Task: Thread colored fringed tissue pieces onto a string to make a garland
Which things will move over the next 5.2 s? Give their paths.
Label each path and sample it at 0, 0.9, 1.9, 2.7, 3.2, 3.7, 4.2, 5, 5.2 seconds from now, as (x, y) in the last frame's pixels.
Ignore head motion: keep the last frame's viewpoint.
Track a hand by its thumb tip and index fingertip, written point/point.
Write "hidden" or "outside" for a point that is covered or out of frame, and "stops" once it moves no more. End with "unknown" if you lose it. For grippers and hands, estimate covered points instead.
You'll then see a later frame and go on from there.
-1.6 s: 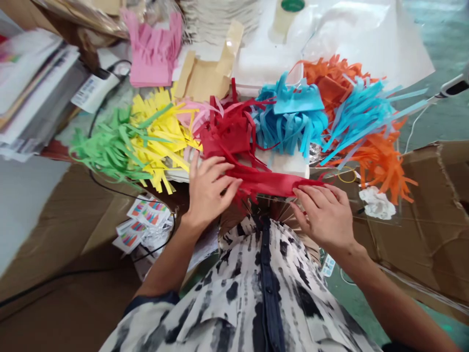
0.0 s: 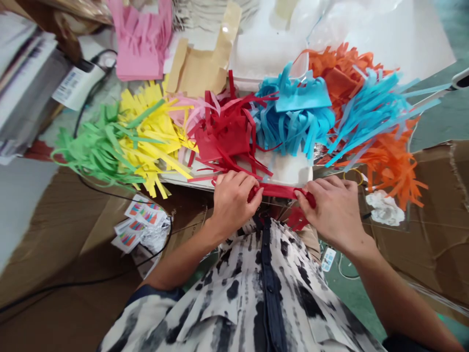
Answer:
red fringed tissue piece: (278, 191) (289, 193) (280, 197) (282, 195) (285, 198) (280, 202) (281, 202) (281, 202) (279, 205)
left hand: (261, 187)/(255, 190) (288, 222)/(290, 200) (272, 200)/(269, 196) (267, 189)/(258, 191) (279, 199)/(282, 196) (267, 209)/(280, 201) (267, 200)/(264, 200) (269, 210)/(280, 206) (271, 212)/(276, 208)
right hand: (299, 191)/(307, 198) (307, 208)/(294, 201) (283, 207)/(288, 197) (298, 197)/(301, 200) (296, 201)/(288, 200) (294, 211)/(286, 203) (296, 205)/(296, 205) (297, 208)/(286, 204) (290, 208)/(285, 210)

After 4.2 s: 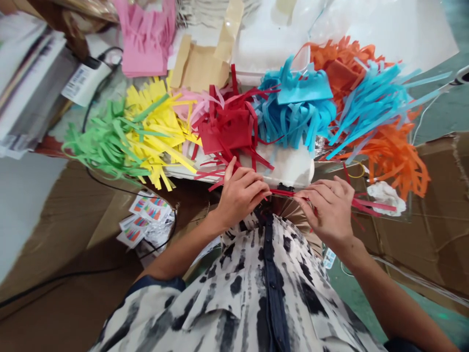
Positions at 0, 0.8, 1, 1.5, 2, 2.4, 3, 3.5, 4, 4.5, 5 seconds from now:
red fringed tissue piece: (282, 194) (284, 195) (282, 202) (274, 257) (279, 264) (232, 230) (163, 167) (154, 184) (244, 222) (239, 253) (246, 256)
left hand: (268, 191)/(266, 191) (270, 201)/(281, 196) (272, 202)/(277, 199) (306, 205)/(293, 198) (307, 200)/(291, 197) (275, 178)/(269, 177) (222, 149)/(226, 151) (218, 152)/(223, 154) (266, 194)/(266, 192) (277, 207)/(278, 208) (277, 213)/(284, 213)
right hand: (298, 196)/(297, 197) (299, 199)/(287, 195) (291, 199)/(286, 200) (320, 184)/(320, 189) (297, 172)/(297, 178) (271, 162)/(275, 172) (255, 70)/(259, 64) (237, 66)/(237, 77) (265, 196)/(267, 193) (293, 204)/(290, 206) (290, 212)/(288, 215)

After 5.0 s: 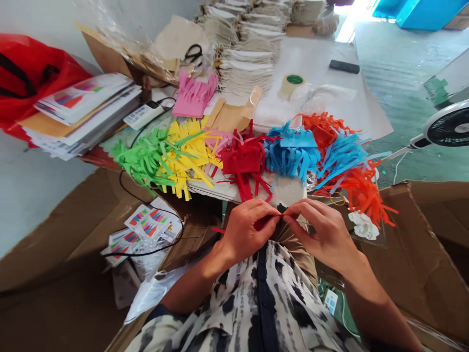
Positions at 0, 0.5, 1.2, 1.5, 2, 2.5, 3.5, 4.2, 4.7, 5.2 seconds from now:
red fringed tissue piece: (267, 221) (269, 215) (287, 209) (284, 205) (347, 126) (334, 137) stops
left hand: (280, 217)/(284, 218) (282, 217)/(286, 203) (290, 211)/(289, 215) (294, 206)/(292, 212) (252, 181)/(253, 184) (232, 169)/(235, 171) (232, 165)/(240, 156) (213, 156)/(216, 150) (225, 166)/(225, 163) (223, 162)/(224, 164)
right hand: (289, 217)/(288, 219) (291, 216)/(291, 217) (307, 204)/(305, 205) (306, 192)/(302, 198) (342, 148)/(335, 135) (260, 172)/(251, 170) (217, 266)/(218, 274) (235, 169)/(235, 171) (232, 162)/(233, 163) (234, 163)/(230, 164)

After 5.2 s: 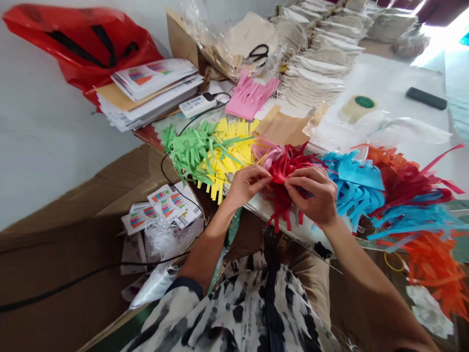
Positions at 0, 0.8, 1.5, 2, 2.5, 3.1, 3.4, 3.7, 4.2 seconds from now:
red fringed tissue piece: (280, 178) (296, 165) (332, 202) (381, 252) (368, 240) (380, 270) (373, 280) (349, 254) (345, 244)
left hand: (275, 180)/(274, 181) (279, 162)/(283, 161) (272, 161)/(276, 162) (397, 281)/(387, 256) (360, 250)/(350, 230) (349, 273)/(354, 238) (361, 257)/(366, 259) (314, 225)/(335, 228) (332, 258)/(348, 260)
right hand: (288, 185)/(284, 185) (311, 156)/(308, 158) unknown

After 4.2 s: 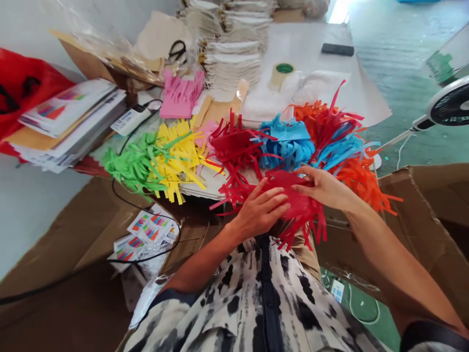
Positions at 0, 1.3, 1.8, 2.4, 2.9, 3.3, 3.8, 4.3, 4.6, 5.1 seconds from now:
red fringed tissue piece: (289, 195) (290, 195) (290, 192) (300, 193) (298, 192) (295, 190) (295, 186) (279, 192) (289, 197) (286, 197)
left hand: (281, 210)/(292, 206) (280, 191)/(274, 191) (278, 186)/(272, 188) (290, 202)/(298, 199) (289, 206)/(293, 202) (284, 197)/(284, 189) (266, 173)/(275, 172) (250, 193)/(254, 166) (280, 206)/(282, 204) (273, 199)/(269, 199)
right hand: (291, 185)/(292, 176) (303, 198)/(307, 202) (303, 191)/(307, 198) (317, 191)/(319, 190) (306, 209)/(301, 200) (307, 200)/(305, 201) (317, 201)/(315, 199) (301, 204)/(298, 203) (304, 211)/(301, 207) (302, 204)/(302, 206)

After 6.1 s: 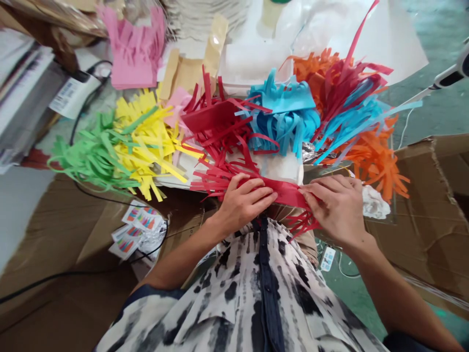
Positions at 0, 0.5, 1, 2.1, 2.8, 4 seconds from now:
left hand: (269, 200)/(278, 195) (268, 199)/(278, 195) (270, 200)/(274, 199) (263, 179)/(258, 182) (276, 197)/(285, 196) (273, 188)/(266, 189)
right hand: (304, 190)/(301, 191) (303, 188)/(304, 190) (309, 184)/(306, 182) (298, 188)/(305, 194) (308, 201)/(297, 185) (300, 188)/(298, 189)

